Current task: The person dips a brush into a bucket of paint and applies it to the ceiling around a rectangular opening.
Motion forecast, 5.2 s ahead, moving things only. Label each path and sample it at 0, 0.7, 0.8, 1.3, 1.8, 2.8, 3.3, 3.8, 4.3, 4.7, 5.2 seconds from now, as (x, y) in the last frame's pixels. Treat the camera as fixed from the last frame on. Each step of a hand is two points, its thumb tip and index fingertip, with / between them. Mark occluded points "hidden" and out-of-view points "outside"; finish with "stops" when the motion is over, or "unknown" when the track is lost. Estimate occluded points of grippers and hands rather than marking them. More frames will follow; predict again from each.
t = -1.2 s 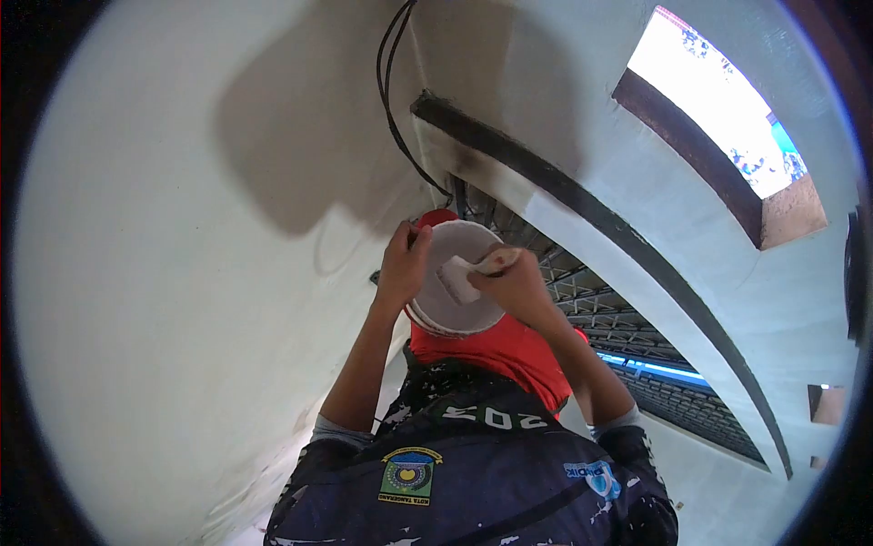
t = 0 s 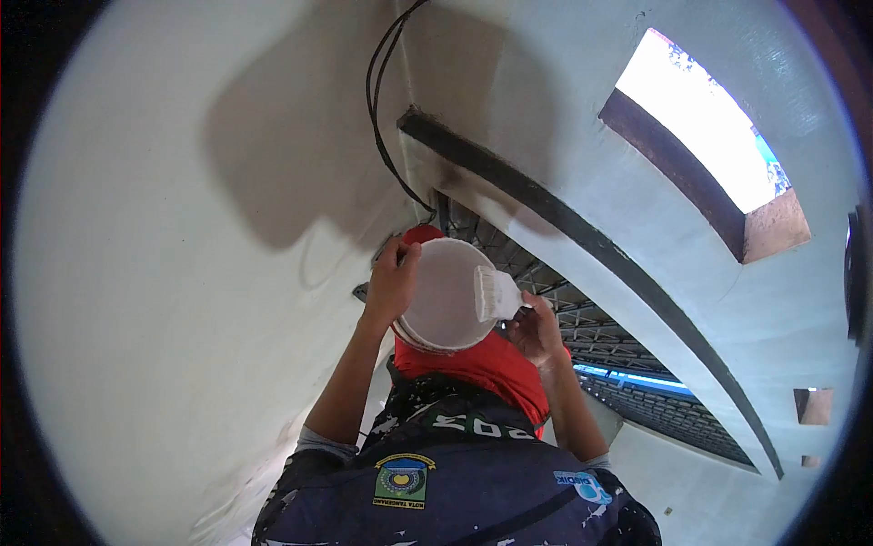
white paintbrush: (509, 298) (513, 285) (510, 284) (493, 281) (506, 280) (509, 284) (508, 284) stops
right hand: (527, 288)/(510, 293) (533, 281)/(516, 284) (534, 278)/(521, 282) (513, 269)/(510, 272) (528, 274)/(511, 279) (534, 279)/(527, 286) (533, 274)/(526, 281) (533, 269)/(524, 275) stops

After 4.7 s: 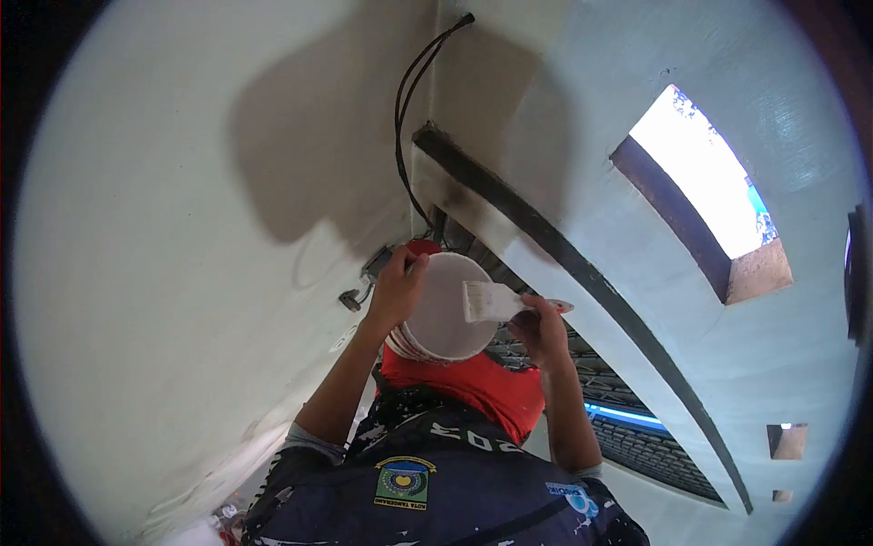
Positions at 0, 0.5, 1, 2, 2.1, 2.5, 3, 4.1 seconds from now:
white paintbrush: (506, 303) (505, 298) (504, 299) (522, 259) (552, 216) outside outside outside
right hand: (531, 292)/(523, 294) (529, 290)/(518, 295) (528, 290)/(520, 294) (551, 252)/(542, 256) (581, 217)/(573, 220) outside outside outside

